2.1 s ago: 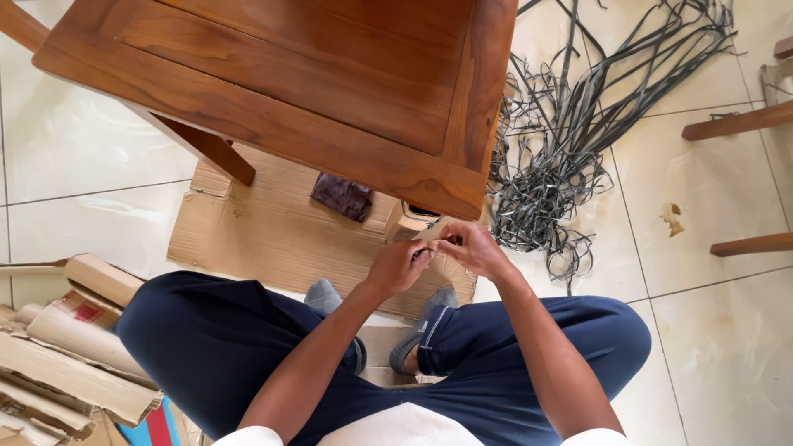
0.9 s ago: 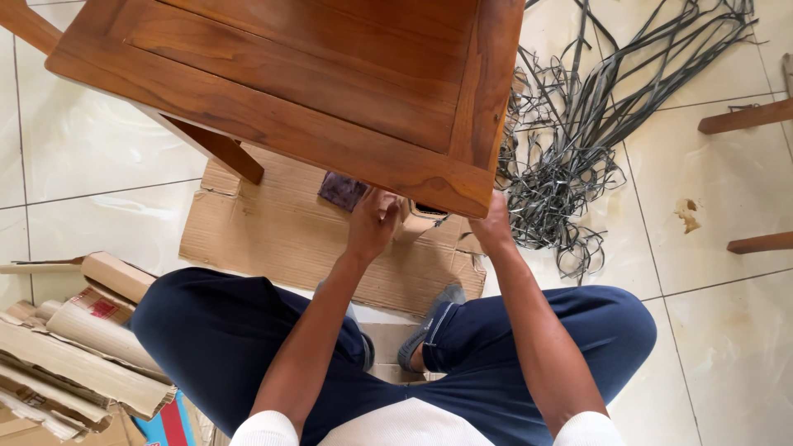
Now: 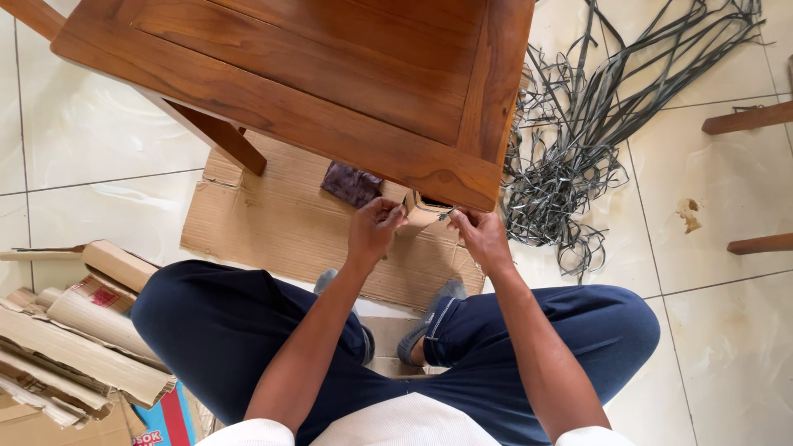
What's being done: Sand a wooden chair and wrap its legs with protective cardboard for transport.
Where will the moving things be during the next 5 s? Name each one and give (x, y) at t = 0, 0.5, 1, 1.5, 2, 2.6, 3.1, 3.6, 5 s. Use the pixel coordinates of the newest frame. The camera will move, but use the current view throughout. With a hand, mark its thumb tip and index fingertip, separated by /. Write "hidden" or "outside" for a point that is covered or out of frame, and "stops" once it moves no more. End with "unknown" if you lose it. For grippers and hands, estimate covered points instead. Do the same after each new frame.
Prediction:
gray plastic tie strip: (444, 216) (429, 233) (427, 232) (430, 229) (428, 230) (427, 229) (428, 226) (429, 225) (435, 225)
left hand: (401, 209)/(401, 213) (409, 222)/(410, 226) (420, 229)/(422, 231) (427, 234)/(429, 234) (424, 237)/(423, 240) (425, 241)/(418, 241) (416, 232)/(421, 233) (422, 241)/(423, 226) (414, 242)/(417, 232)
right hand: (453, 212)/(451, 214) (437, 232)/(432, 236) (431, 233)/(430, 237) (436, 231)/(431, 237) (434, 244)/(433, 240) (433, 244)/(426, 236) (433, 237)/(432, 232) (434, 237)/(432, 231) (447, 220)/(452, 214)

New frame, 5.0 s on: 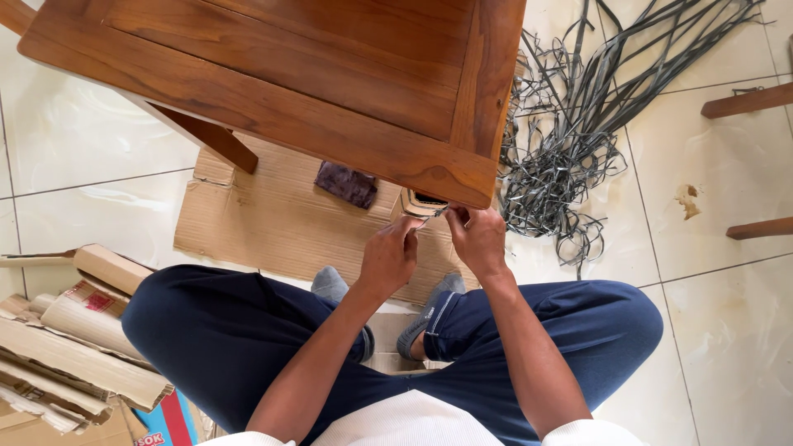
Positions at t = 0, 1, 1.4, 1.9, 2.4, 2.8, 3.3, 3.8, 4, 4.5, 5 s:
left hand: (413, 234)/(417, 223) (416, 239)/(426, 218) (423, 233)/(422, 230) (413, 216)/(421, 218) (427, 217)/(429, 215) (427, 218)/(426, 220) (424, 221)/(425, 220) (421, 226)/(418, 219) (419, 224)/(419, 219) stops
right hand: (447, 210)/(452, 204) (445, 224)/(442, 219) (436, 231)/(429, 221) (434, 227)/(436, 223) (431, 229)/(436, 227) (435, 227)/(436, 225) (431, 227)/(434, 219) (428, 229)/(426, 223) (426, 231)/(424, 225) (439, 221)/(442, 221) (435, 221)/(437, 224)

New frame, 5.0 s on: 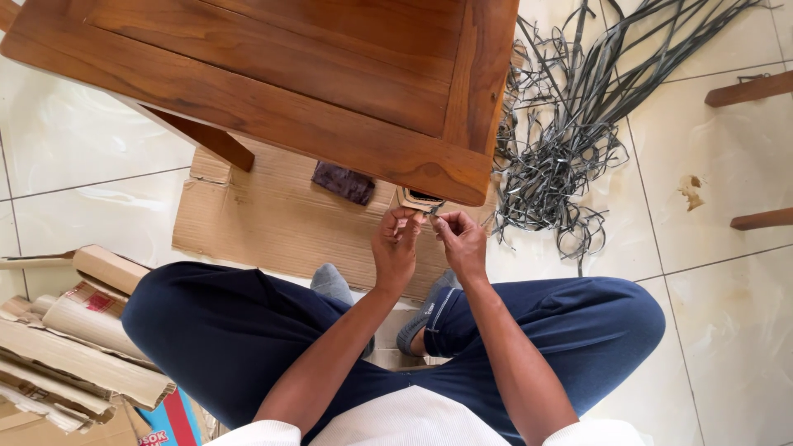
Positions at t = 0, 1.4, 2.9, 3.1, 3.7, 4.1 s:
gray plastic tie strip: hidden hidden (451, 208) (480, 186) (462, 176) (358, 188)
left hand: (419, 218)/(417, 215) (431, 260)/(426, 253) (426, 245)/(423, 241) (395, 212)/(391, 210) (384, 179)/(396, 180) (387, 196)/(384, 192)
right hand: (435, 218)/(437, 221) (441, 211)/(443, 190) (468, 200)/(460, 203) (496, 186)/(491, 186) (426, 193)/(425, 189) (439, 193)/(444, 191)

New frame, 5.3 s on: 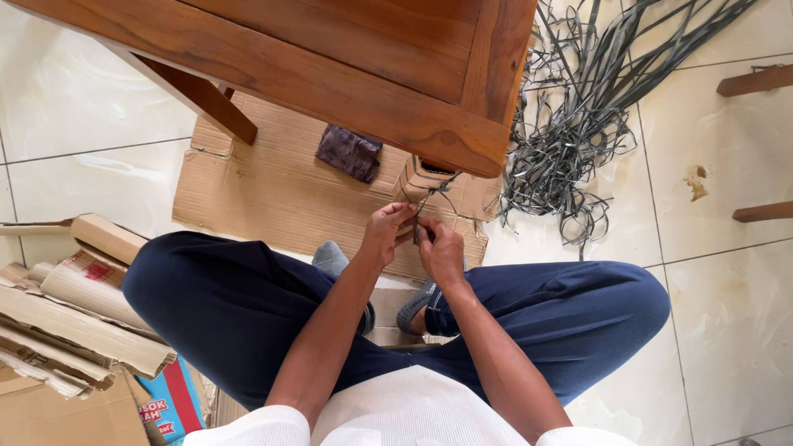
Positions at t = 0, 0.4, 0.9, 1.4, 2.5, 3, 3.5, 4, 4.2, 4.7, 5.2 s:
gray plastic tie strip: (418, 217) (417, 220) (421, 215) (422, 206) (424, 202) (421, 209) (429, 195) stops
left hand: (411, 205)/(409, 207) (418, 211)/(414, 214) (421, 212)/(419, 211) (422, 221)/(423, 221) (414, 212)/(414, 210) (418, 214)/(414, 209) (415, 213)/(407, 214) (408, 213)/(416, 203) (409, 213)/(417, 207) (416, 217)/(419, 212) (420, 210)/(416, 210)
right hand: (420, 227)/(419, 220) (428, 228)/(425, 221) (427, 220)/(429, 213) (440, 224)/(420, 207) (426, 207)/(427, 205) (429, 216)/(422, 208) (435, 194)/(446, 194) (440, 191)/(448, 191) (442, 188)/(450, 189) (432, 209)/(428, 202) (427, 211)/(429, 204)

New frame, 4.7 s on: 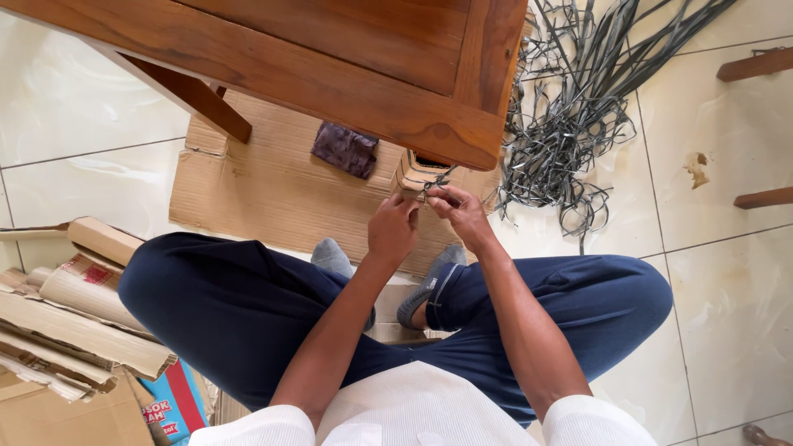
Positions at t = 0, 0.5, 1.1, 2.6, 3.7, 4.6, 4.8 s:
left hand: (416, 211)/(418, 206) (420, 203)/(415, 204) (422, 195)/(421, 200) (418, 193)/(420, 200) (418, 201)/(415, 197) stops

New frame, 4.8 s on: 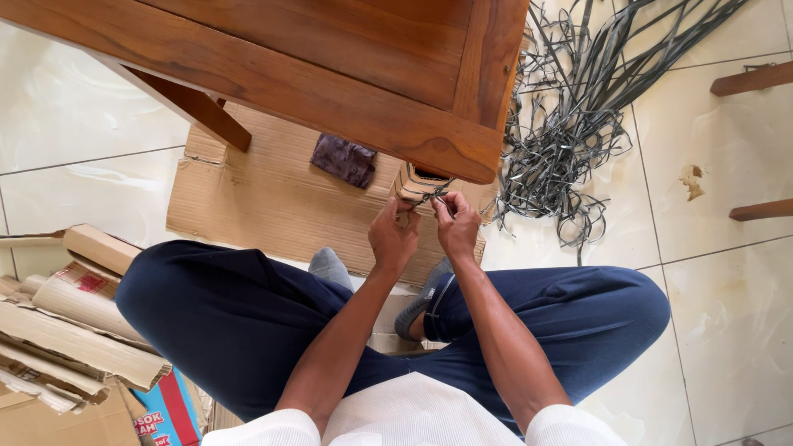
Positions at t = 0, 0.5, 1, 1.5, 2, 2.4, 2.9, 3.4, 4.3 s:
wooden chair: (300, 52) (300, 52) (300, 52) (300, 52) (296, 56) (300, 57) (301, 48) (280, 16) (256, 22)
folded cardboard leg sleeve: (419, 185) (419, 185) (419, 185) (419, 185) (417, 186) (418, 189) (417, 183) (400, 164) (377, 168)
gray plastic tie strip: (428, 199) (429, 199) (426, 199) (429, 200) (428, 204) (429, 205) (432, 200) (415, 181) (398, 189)
left hand: (414, 210)/(407, 207) (411, 210)/(405, 206) (419, 205)/(403, 206) (417, 202)/(388, 192) (421, 203)/(396, 165) (423, 204)/(400, 166) (420, 196)/(402, 160) (412, 182)/(398, 151) (403, 187)/(396, 163)
right hand: (435, 198)/(438, 201) (441, 197)/(444, 195) (435, 204)/(439, 196) (422, 210)/(429, 199) (416, 207)/(423, 201) (414, 205)/(421, 195) (416, 199)/(418, 185) (405, 183)/(413, 167) (410, 205)/(428, 181)

